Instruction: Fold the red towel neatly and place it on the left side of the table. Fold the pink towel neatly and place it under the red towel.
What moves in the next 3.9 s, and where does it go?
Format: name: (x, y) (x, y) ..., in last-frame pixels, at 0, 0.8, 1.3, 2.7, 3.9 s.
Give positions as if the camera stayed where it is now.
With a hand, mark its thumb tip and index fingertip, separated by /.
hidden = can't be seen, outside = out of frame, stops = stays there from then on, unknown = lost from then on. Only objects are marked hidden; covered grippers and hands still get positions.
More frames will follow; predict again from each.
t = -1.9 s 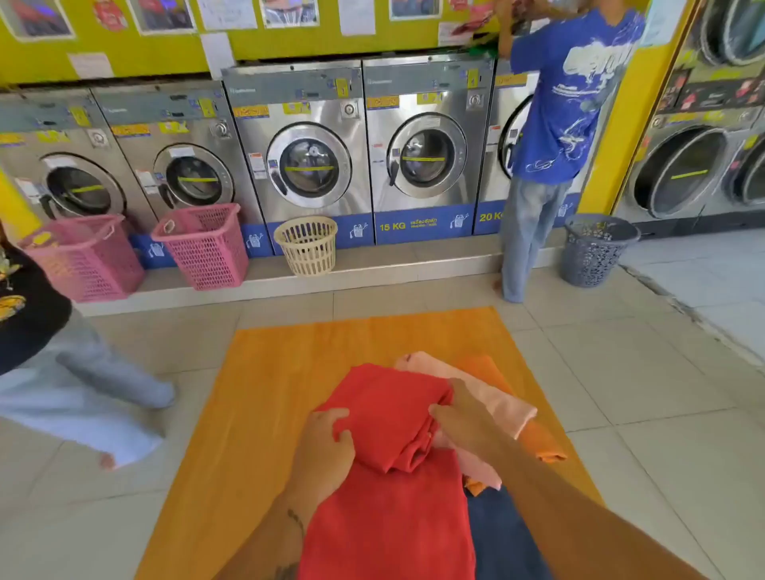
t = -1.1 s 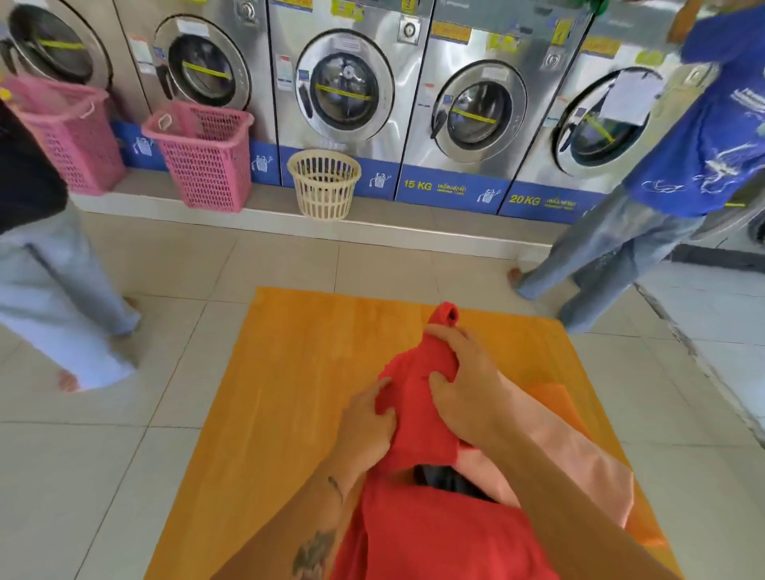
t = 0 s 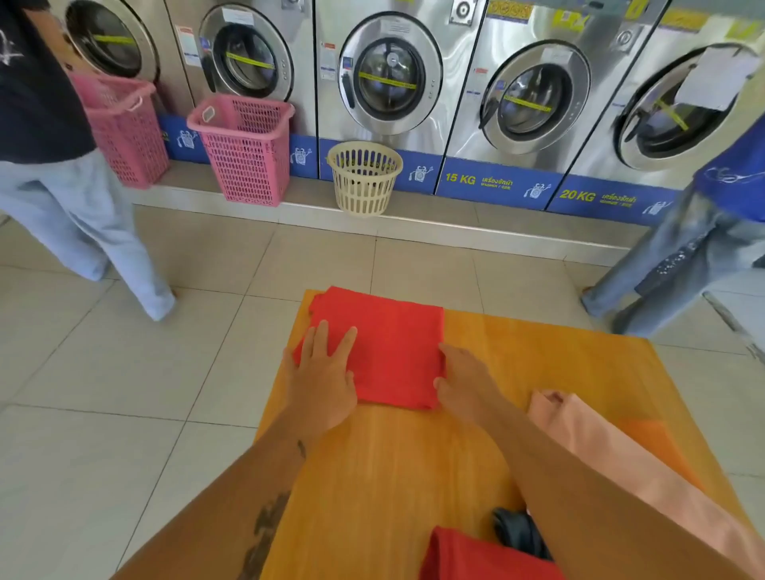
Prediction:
red folded towel: (478, 560) outside outside (377, 486) (365, 501)
pink folded towel: (633, 478) (633, 478) (633, 478) (633, 478) (587, 505)
left hand: (355, 367)/(350, 323) outside outside (314, 464)/(319, 416) (580, 431)/(562, 384)
right hand: (438, 376)/(443, 341) outside/(587, 579) outside (457, 508)/(457, 449) (747, 542)/(734, 485)

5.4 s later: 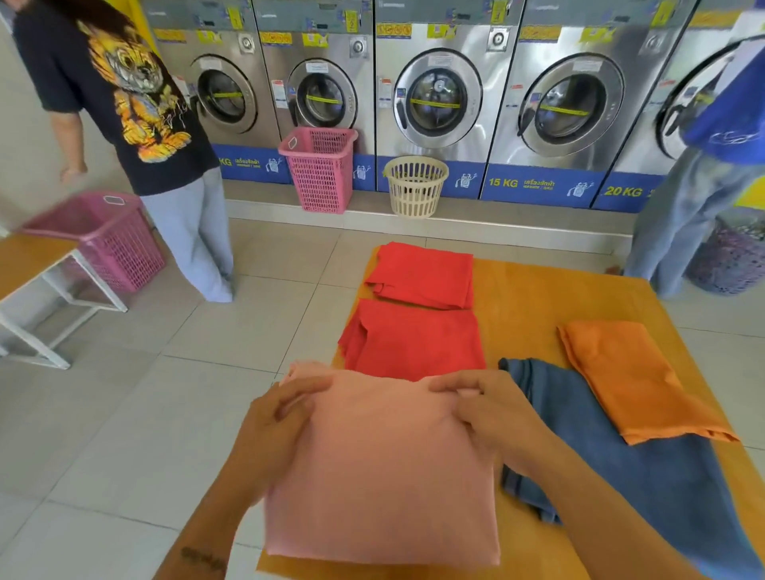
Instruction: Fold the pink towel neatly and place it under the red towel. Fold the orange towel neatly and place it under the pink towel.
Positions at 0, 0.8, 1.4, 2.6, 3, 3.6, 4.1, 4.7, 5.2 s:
pink folded towel: (382, 466) (401, 441) (396, 471) (438, 401) stops
orange folded towel: (633, 380) (633, 380) (633, 380) (623, 381) (606, 391) (623, 393) (543, 361) (392, 484) (400, 464)
left hand: (311, 401)/(332, 383) (357, 408)/(341, 365) (348, 421)/(332, 388) (587, 350)/(591, 323) (611, 323)/(617, 310) (631, 341)/(658, 320) (491, 321)/(516, 274) (319, 448)/(325, 404) (385, 376)/(398, 345)
right hand: (463, 407)/(427, 392) (444, 428)/(470, 381) (452, 457)/(440, 429) (716, 425)/(726, 398) (702, 398)/(711, 381) (697, 397)/(697, 357) (619, 372)/(614, 343) (470, 441)/(449, 414) (561, 431)/(550, 400)

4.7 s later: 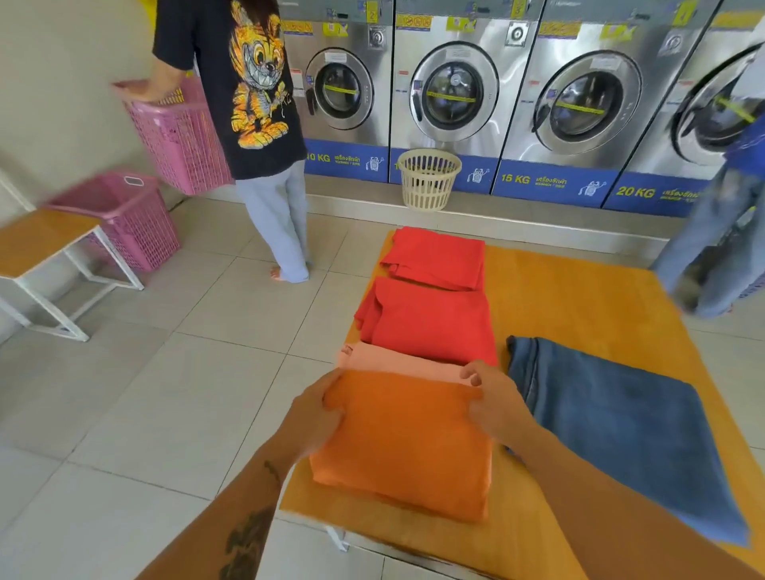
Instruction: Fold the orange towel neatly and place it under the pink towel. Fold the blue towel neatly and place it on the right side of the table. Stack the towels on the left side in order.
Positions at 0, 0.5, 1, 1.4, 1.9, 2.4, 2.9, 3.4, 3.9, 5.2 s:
red folded towel: (427, 321) (427, 321) (427, 321) (427, 321) (427, 321) (427, 321) (427, 321) (427, 321) (427, 321) (440, 249)
orange folded towel: (404, 440) (410, 422) stops
folded blue denim cloth: (616, 425) (616, 425) (613, 433) (617, 434) (624, 369) (596, 306) (596, 299) stops
left hand: (337, 406)/(343, 368) (402, 340)/(415, 312) (570, 406)/(551, 363) (599, 401)/(561, 361) (609, 344)/(579, 303) (570, 288)/(555, 261) (561, 300)/(548, 275) (538, 335)/(548, 323) (417, 323)/(433, 304) (415, 233)/(414, 212)
right hand: (478, 405)/(459, 380) (564, 397)/(555, 369) (699, 446)/(708, 415) (674, 445)/(678, 406) (677, 378)/(677, 337) (642, 311)/(644, 285) (653, 322)/(655, 298) (635, 336)/(624, 305) (527, 332)/(523, 308) (466, 249)/(474, 222)

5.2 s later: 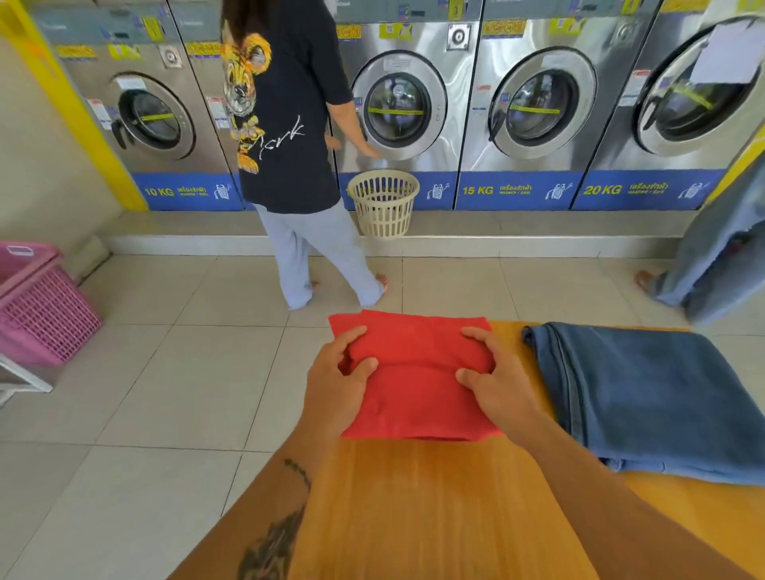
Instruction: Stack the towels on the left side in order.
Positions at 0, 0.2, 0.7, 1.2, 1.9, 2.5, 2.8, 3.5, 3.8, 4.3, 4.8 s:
red folded towel: (415, 375) (414, 345) (417, 346) (408, 378) stops
orange folded towel: outside outside outside outside outside outside outside outside outside (416, 445) (417, 341)
left hand: (374, 357)/(368, 324) (376, 331)/(364, 306) (366, 358)/(354, 335) outside/(318, 574) outside outside outside outside/(353, 560) (350, 571)/(351, 504) (363, 431)/(354, 380) (373, 333)/(365, 301)
right hand: (455, 368)/(460, 327) (449, 340)/(456, 309) (451, 352)/(461, 323) (513, 575)/(502, 539) outside outside outside outside outside/(481, 529) (473, 433)/(464, 383) (452, 343)/(457, 309)

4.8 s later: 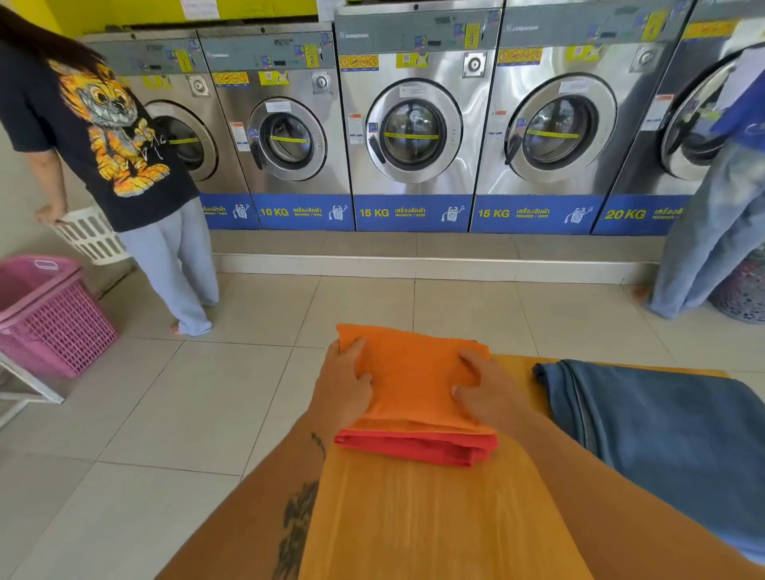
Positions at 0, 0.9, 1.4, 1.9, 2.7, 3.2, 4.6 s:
pink folded towel: outside outside outside outside (418, 478) (428, 367) (425, 389)
orange folded towel: (414, 380) (402, 412) (402, 412) (402, 412) (402, 412) (402, 412) hidden
left hand: (369, 368)/(362, 332) outside outside outside (337, 481)/(357, 421) (359, 336)/(369, 305) (371, 333)/(375, 320)
right hand: (455, 382)/(461, 343) outside outside outside (481, 514)/(473, 451) (461, 361)/(460, 333) (456, 348)/(469, 340)

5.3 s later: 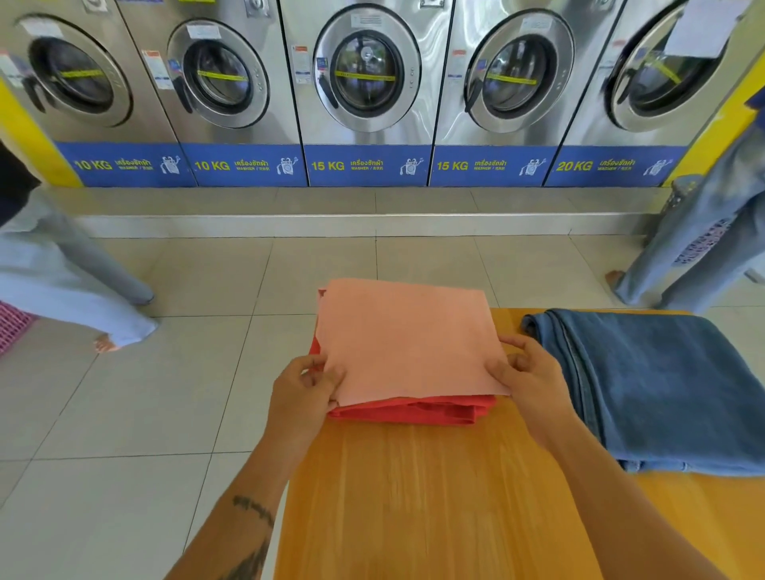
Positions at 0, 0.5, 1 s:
left hand: (338, 363)/(329, 361) (329, 387)/(325, 392) (388, 310)/(387, 286)
right hand: (487, 360)/(495, 338) (487, 381)/(490, 383) (426, 306)/(425, 288)

